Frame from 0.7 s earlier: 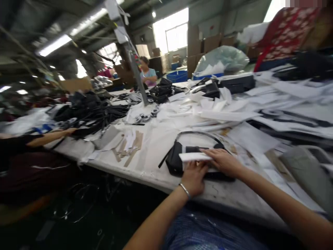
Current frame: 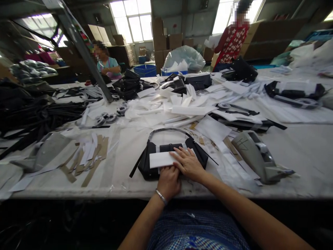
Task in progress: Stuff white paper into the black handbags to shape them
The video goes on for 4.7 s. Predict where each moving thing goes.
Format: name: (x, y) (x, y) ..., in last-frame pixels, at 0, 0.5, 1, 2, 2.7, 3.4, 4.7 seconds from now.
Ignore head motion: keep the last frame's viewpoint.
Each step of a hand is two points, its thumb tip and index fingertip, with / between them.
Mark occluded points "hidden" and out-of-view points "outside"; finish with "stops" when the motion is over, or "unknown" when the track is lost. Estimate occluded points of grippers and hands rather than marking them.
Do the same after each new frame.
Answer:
folded white foam sheet: (168, 159) (173, 160) (177, 155) (174, 156) (179, 158) (176, 158) (178, 161)
long white foam sheet: hidden hidden hidden (198, 121) (186, 171) hidden (175, 175)
left hand: (178, 178)/(181, 168) (172, 165)/(173, 152) (179, 170)/(180, 155) (178, 170)/(181, 156) (176, 168)/(181, 155) (172, 171)/(180, 157) (178, 169)/(182, 157)
right hand: (173, 162)/(170, 153) (172, 165)/(170, 154) (186, 126)/(181, 125) (203, 131)/(194, 123) (174, 178)/(169, 176) (188, 179)/(179, 174) (205, 166)/(200, 161)

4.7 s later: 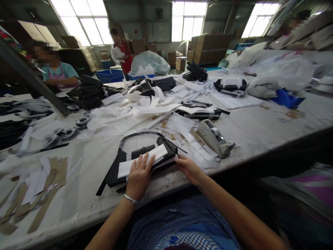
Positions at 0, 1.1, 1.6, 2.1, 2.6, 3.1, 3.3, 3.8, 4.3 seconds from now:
black handbag with gray panel: (144, 162) (138, 160) (138, 158) (136, 159) (143, 164) stops
folded white foam sheet: (144, 160) (135, 157) (132, 156) (132, 156) (144, 164) (141, 162) stops
long white foam sheet: (148, 175) (148, 158) (147, 158) (147, 158) (154, 172) (153, 174) (153, 174) hidden hidden
thin white paper strip: hidden (184, 149) (175, 144) (166, 139) (156, 133) (151, 136) (154, 135) (155, 156) (158, 157)
left hand: (152, 168)/(154, 156) (141, 167)/(142, 151) (140, 165)/(139, 150) (140, 165)/(142, 150) (151, 172)/(158, 161) (151, 173)/(157, 162) (149, 171)/(156, 160) (155, 169)/(153, 155) (153, 170)/(158, 158)
right hand: (174, 157)/(171, 155) (183, 159)/(181, 161) (164, 161)/(166, 148) (163, 150)/(162, 146) (154, 136)/(153, 136) (152, 140)/(154, 139) (152, 136)/(152, 135) (166, 162)/(155, 162) (158, 150)/(153, 149)

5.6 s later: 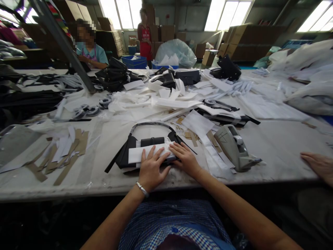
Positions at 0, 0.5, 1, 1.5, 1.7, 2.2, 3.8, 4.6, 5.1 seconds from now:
thin white paper strip: (166, 148) (169, 149) (170, 147) (172, 149) (173, 150) (172, 151) (174, 151) stops
piece of clear tape: hidden hidden hidden hidden hidden hidden (241, 140) (260, 174) (259, 171)
left hand: (169, 166)/(170, 153) (166, 161)/(172, 152) (165, 161)/(170, 152) (165, 161)/(171, 153) (167, 163)/(173, 155) (166, 162)/(170, 156) (168, 165)/(173, 154) stops
right hand: (172, 159)/(167, 148) (180, 176)/(173, 172) (169, 174)/(167, 174) (173, 188)/(168, 190) (174, 182)/(169, 184) (169, 150)/(168, 150) (243, 137)/(245, 142) (262, 170)/(259, 174) (262, 171)/(259, 175)

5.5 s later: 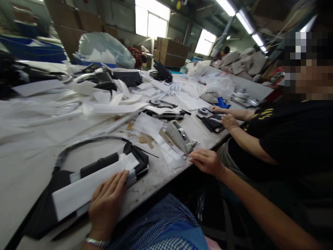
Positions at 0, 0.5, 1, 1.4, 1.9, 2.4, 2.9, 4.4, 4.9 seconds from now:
black handbag with gray panel: (96, 187) (96, 187) (96, 187) (96, 187) (96, 187) (96, 187) (96, 187) (86, 181) (83, 176)
folded white foam sheet: (98, 185) (98, 185) (98, 185) (98, 185) (98, 185) (98, 185) (98, 185) (85, 175) (77, 171)
long white foam sheet: hidden hidden hidden hidden hidden hidden hidden (100, 182) (93, 176)
thin white paper strip: (127, 166) (124, 165) (128, 173) (128, 171) (125, 168) (127, 171) (126, 169) (108, 158) (99, 156)
piece of clear tape: (188, 159) (127, 164) (128, 167) (129, 167) (126, 161) hidden hidden hidden hidden
left hand: (124, 184)/(128, 170) (124, 181)/(123, 168) (124, 181)/(126, 172) (122, 184)/(129, 173) (123, 185)/(130, 173) (123, 185)/(130, 173) (123, 184)/(125, 174) (84, 208)/(65, 195) unknown
right hand: (192, 159)/(188, 157) (131, 172)/(135, 167) (128, 173)/(128, 166) (125, 171)/(125, 164) (121, 157)/(121, 152) (117, 160)/(120, 158) (130, 182)/(122, 162) (93, 208)/(93, 185) (170, 147)/(162, 142)

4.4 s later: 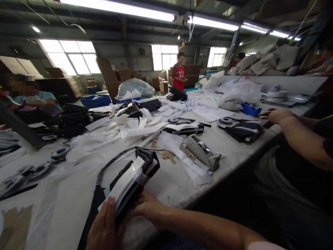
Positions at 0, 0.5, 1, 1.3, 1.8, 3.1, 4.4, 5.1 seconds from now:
black handbag with gray panel: (124, 191) (121, 186) (119, 182) (121, 181) (122, 172) (146, 196) (152, 190) (152, 190)
folded white foam sheet: (123, 185) (118, 182) (114, 179) (116, 176) (114, 170) (150, 193) (155, 188) (155, 188)
long white foam sheet: (133, 193) (128, 188) (124, 183) (126, 181) (125, 173) hidden hidden hidden
thin white paper strip: (138, 171) (132, 170) (127, 168) (129, 168) (128, 162) (166, 182) (170, 177) (170, 177)
thin white paper strip: hidden hidden (174, 157) (168, 177) (143, 200) (125, 166) (141, 208) (143, 205)
right hand: (128, 215)/(128, 195) (192, 162)/(184, 157) (180, 164)/(177, 164) (170, 192)/(167, 190) (128, 178)/(127, 170) (121, 166)/(125, 166) (155, 222)/(146, 227) (149, 215)/(142, 206)

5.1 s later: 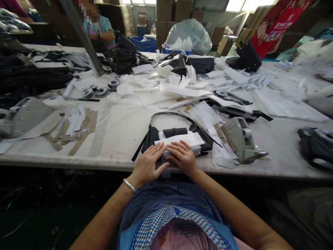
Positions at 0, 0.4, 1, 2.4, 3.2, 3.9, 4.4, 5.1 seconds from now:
piece of clear tape: hidden hidden hidden hidden (248, 136) (265, 166) (274, 163) (161, 144)
left hand: (167, 164)/(167, 146) (163, 157)/(168, 147) stops
right hand: (168, 157)/(166, 148) (176, 169)/(168, 164) (173, 177)/(163, 178) (161, 145)/(163, 143) (247, 132)/(248, 136) (268, 165)/(266, 167) (275, 168)/(270, 166) (165, 148)/(167, 147)

